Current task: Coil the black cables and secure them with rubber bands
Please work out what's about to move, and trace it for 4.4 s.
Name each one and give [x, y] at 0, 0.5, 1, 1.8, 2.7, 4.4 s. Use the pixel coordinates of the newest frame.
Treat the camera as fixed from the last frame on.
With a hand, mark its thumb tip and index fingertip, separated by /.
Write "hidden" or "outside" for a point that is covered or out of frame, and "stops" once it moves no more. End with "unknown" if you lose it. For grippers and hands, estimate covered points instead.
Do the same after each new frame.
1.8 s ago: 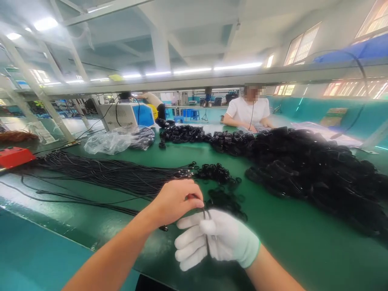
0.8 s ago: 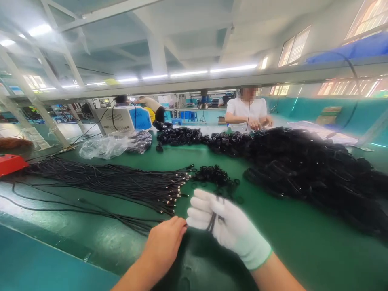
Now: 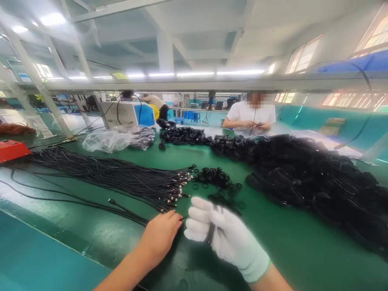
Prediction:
black cable: [210, 232] [197, 259] [208, 228] [198, 247] [199, 240] [198, 250]
left hand: [180, 225]/[182, 233] [190, 243]/[187, 241] [179, 218]/[184, 221] [195, 232]/[190, 230] [189, 230]/[194, 231] [188, 238]/[205, 240]
right hand: [215, 214]/[199, 205] [196, 253]/[178, 251] [211, 209]/[199, 198] [193, 244]/[180, 238] [195, 244]/[180, 253] [196, 281]/[186, 223]

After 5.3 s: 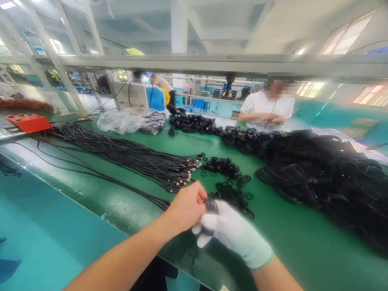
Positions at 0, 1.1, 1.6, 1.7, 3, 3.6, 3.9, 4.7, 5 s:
black cable: [210, 215] [208, 218] [241, 196] [239, 197] [232, 197] [211, 210] [226, 214] [218, 202] [215, 203]
black rubber band: hidden hidden hidden [211, 199] hidden [214, 219] [214, 226] hidden hidden
left hand: [204, 205]/[206, 201] [197, 208]/[203, 212] [201, 198]/[203, 199] [202, 202]/[205, 203] unknown
right hand: [203, 218]/[197, 216] [199, 228]/[194, 221] [237, 186]/[232, 183] [233, 188]/[229, 184] [222, 213]/[214, 193] [206, 223]/[210, 187] [216, 231]/[213, 204] [224, 193]/[208, 201] [213, 211]/[207, 199]

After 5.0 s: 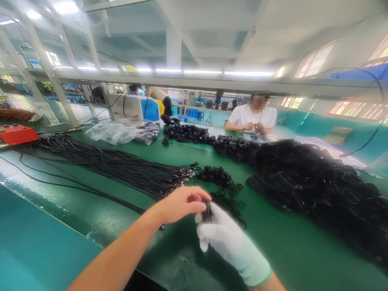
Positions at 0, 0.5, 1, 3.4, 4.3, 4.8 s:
black cable: [207, 214] [202, 228] [202, 219] hidden hidden hidden
black cable: hidden hidden hidden [162, 184] [204, 210] [208, 232]
left hand: [202, 206]/[210, 200] [197, 207]/[209, 208] [201, 222]/[197, 226] [136, 165]/[146, 164] [188, 211]/[190, 217] [203, 212]/[195, 210]
right hand: [204, 223]/[199, 211] [202, 223]/[193, 218] [198, 233]/[191, 214] [191, 201]/[171, 211] [240, 192]/[231, 194] [211, 220]/[188, 221]

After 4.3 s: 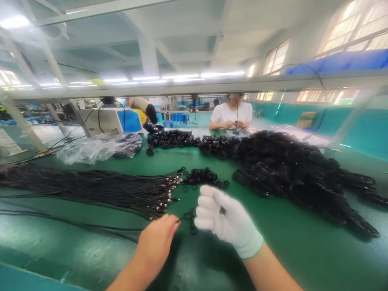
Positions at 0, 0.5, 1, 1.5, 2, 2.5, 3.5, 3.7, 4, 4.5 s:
black cable: [189, 217] [191, 242] [204, 224] [192, 253] [193, 236] [193, 235] [196, 227] [195, 227] [184, 239] [180, 260]
left hand: [176, 221]/[180, 227] [186, 221]/[178, 220] [182, 231]/[189, 237] [184, 221]/[184, 226] [183, 247]/[181, 252] unknown
right hand: [217, 193]/[210, 197] [192, 229]/[171, 235] [204, 200]/[195, 204] [190, 246]/[171, 248] [188, 221]/[180, 215] [194, 215]/[185, 213] [194, 210]/[185, 201] [196, 206]/[188, 198] [177, 231]/[172, 225] [171, 252]/[169, 257]

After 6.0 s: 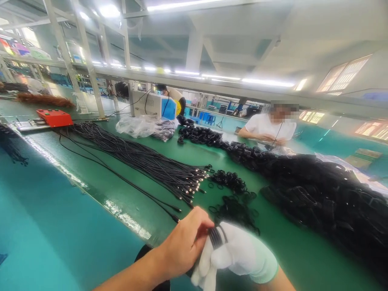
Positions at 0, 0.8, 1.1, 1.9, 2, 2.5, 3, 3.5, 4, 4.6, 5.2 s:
black cable: [216, 239] [217, 246] [222, 245] [223, 227] [222, 226] [222, 221] [218, 227] [222, 226] [256, 208] [240, 212] [241, 208]
black rubber band: hidden hidden hidden hidden hidden hidden hidden hidden [219, 207] [222, 214] [222, 229]
left hand: [206, 232]/[212, 229] [211, 234]/[227, 230] [209, 228]/[224, 232] [214, 210]/[218, 210] [214, 210]/[217, 214] [216, 232]/[216, 226] [208, 215]/[213, 216] [215, 214]/[218, 215] [212, 208]/[215, 208] [228, 210]/[219, 216] [218, 238]/[221, 224]
right hand: [216, 259]/[206, 277] [215, 269]/outside [241, 230]/[216, 252] [222, 230]/[208, 220] [220, 228]/[207, 219] [218, 215]/[208, 214] [212, 235]/[204, 227] [215, 229]/[207, 226] [251, 201]/[245, 196] [235, 214]/[230, 209] [229, 221]/[227, 203]

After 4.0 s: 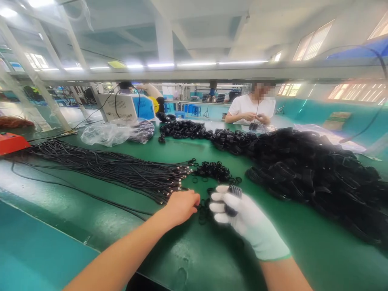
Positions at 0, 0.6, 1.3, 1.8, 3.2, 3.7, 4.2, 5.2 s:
black cable: [233, 201] [215, 210] [216, 205] [203, 221] [204, 214] [200, 224] [196, 218] [194, 218]
black rubber band: [201, 205] [198, 217] [199, 234] [208, 237] hidden hidden hidden hidden
left hand: [194, 209]/[197, 207] [202, 212]/[196, 219] [195, 245]/[198, 228] [204, 246]/[205, 215] [192, 204]/[206, 196] [193, 205]/[202, 202] [198, 221]/[196, 224] [185, 207]/[197, 205]
right hand: [226, 195]/[222, 190] [208, 215]/[207, 209] [203, 224]/[203, 203] [197, 233]/[201, 191] [206, 198]/[197, 209] [201, 225]/[191, 210] [194, 233]/[188, 207] [192, 232]/[185, 209]

